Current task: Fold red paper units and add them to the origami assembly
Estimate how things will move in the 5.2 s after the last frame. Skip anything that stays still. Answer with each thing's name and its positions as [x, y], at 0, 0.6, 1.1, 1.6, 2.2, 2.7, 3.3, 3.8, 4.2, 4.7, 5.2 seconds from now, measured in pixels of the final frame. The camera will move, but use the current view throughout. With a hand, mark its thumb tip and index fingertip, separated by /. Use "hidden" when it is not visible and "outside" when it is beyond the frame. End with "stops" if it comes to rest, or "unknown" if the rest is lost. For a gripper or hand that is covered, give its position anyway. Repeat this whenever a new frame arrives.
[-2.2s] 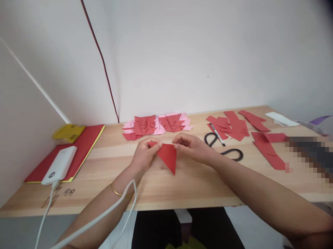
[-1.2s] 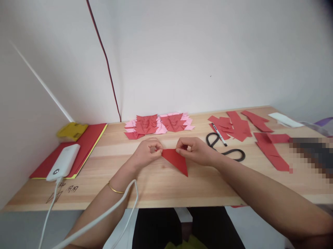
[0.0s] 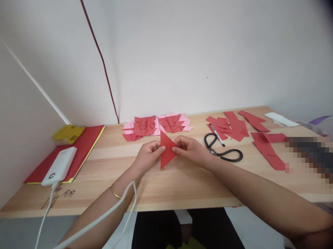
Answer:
left hand: [166, 148]/[167, 148] [165, 147]/[167, 147] [163, 147]/[164, 144] [160, 141]/[169, 148] [166, 148]/[168, 152] [170, 153]/[172, 156] [167, 151]/[167, 149] [167, 151]/[165, 146] [167, 150]/[165, 147] [166, 149]/[165, 148] [167, 151]/[165, 153]
right hand: [173, 149]/[175, 148] [174, 148]/[174, 146] [176, 149]/[173, 149] [178, 147]/[174, 149] [181, 150]/[173, 152] [174, 151]/[173, 149] [174, 148]/[174, 148] [175, 146]/[175, 150] [175, 146]/[176, 151] [175, 147]/[176, 152] [173, 152]/[173, 150]

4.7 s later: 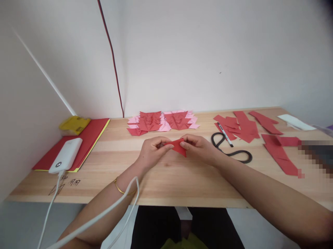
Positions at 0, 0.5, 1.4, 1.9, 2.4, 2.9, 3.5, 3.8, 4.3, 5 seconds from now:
red folded paper triangle: [177, 146] [178, 148] [178, 151] [178, 150] [180, 149] [178, 154] [179, 153] [176, 158] [172, 150] [175, 150]
left hand: [173, 146]/[171, 144] [173, 147]/[170, 149] [173, 150]/[170, 153] [172, 148]/[169, 151] [173, 148]/[167, 150] [176, 151]/[174, 153] [176, 149]/[174, 151] [177, 151]/[175, 156] [171, 144]/[170, 148] [174, 147]/[172, 149]
right hand: [181, 144]/[182, 149] [180, 149]/[179, 147] [183, 148]/[182, 151] [183, 145]/[184, 149] [185, 144]/[188, 148] [181, 148]/[182, 151] [182, 150]/[189, 156] [179, 155]/[184, 160] [182, 149]/[189, 154] [184, 145]/[181, 145]

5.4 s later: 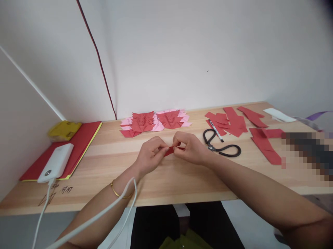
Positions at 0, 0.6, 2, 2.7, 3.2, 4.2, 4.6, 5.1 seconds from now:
red folded paper triangle: [170, 150] [164, 136] [165, 139] [169, 142] [170, 139] [165, 141] [170, 146] [168, 144]
left hand: [168, 149]/[167, 152] [159, 139]/[157, 140] [167, 149]/[167, 146] [168, 150]/[168, 149] [147, 134]/[146, 136] [155, 137]/[154, 140] [166, 143]/[166, 147] [160, 141]/[159, 145]
right hand: [177, 149]/[178, 150] [174, 143]/[174, 140] [175, 143]/[174, 140] [169, 151]/[163, 149] [172, 149]/[166, 149] [176, 138]/[176, 143] [172, 146]/[170, 147] [180, 144]/[180, 146]

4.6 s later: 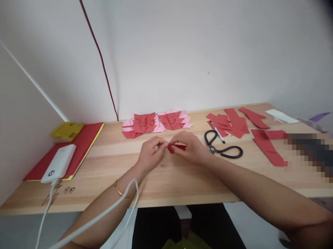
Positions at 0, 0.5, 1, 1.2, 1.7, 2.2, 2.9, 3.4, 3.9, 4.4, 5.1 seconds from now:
red folded paper triangle: [171, 147] [170, 145] [162, 138] [163, 139] [168, 140] [168, 145] [166, 144] [166, 138] [165, 138] [167, 141] [162, 138]
left hand: [167, 144]/[167, 148] [161, 142]/[160, 145] [152, 136]/[150, 139] [153, 135]/[151, 138] [153, 136]/[153, 134] [166, 146]/[171, 146] [154, 145]/[154, 144] [167, 146]/[167, 145] [167, 146]/[167, 144] [170, 149]/[170, 147] [167, 145]/[164, 149]
right hand: [173, 147]/[172, 148] [182, 145]/[182, 147] [187, 138]/[187, 140] [182, 136]/[182, 135] [180, 137]/[182, 142] [173, 145]/[173, 148] [179, 139]/[181, 144] [178, 137]/[181, 142] [175, 143]/[173, 142] [175, 148]/[173, 147] [181, 136]/[183, 137]

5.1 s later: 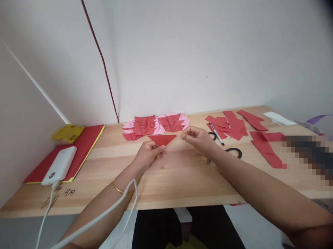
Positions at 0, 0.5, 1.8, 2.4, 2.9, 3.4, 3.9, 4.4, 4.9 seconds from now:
red folded paper triangle: [162, 140] [169, 145] [170, 143] [167, 145] [166, 147] [170, 151] [173, 150] stops
left hand: [167, 147]/[164, 151] [168, 147]/[165, 150] [168, 149]/[167, 148] [162, 144]/[160, 146] [160, 143]/[158, 144] [158, 148]/[158, 150] [175, 167]/[176, 161] stops
right hand: [181, 138]/[183, 139] [172, 152]/[166, 150] [172, 150]/[168, 150] [174, 147]/[178, 149] [173, 151]/[178, 153] [179, 147]/[176, 146] [181, 146]/[179, 144] stops

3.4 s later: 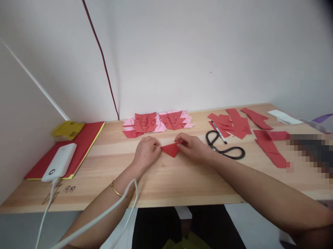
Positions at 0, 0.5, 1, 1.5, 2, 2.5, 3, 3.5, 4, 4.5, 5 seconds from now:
left hand: [159, 146]/[160, 148] [176, 165]/[178, 160] [176, 167]/[177, 160] [176, 167]/[177, 160] [175, 167]/[178, 159] [176, 167]/[177, 159] [176, 163]/[178, 150] [174, 163]/[176, 159] [175, 166]/[176, 159] [175, 167]/[176, 159] [175, 162]/[177, 153]
right hand: [180, 145]/[177, 144] [183, 144]/[181, 142] [183, 144]/[184, 141] [182, 144]/[183, 142] [181, 146]/[183, 142] [184, 143]/[185, 139] [184, 143]/[181, 143] [185, 143]/[180, 144] [179, 146]/[179, 144] [178, 148]/[179, 144] [177, 147]/[176, 148]

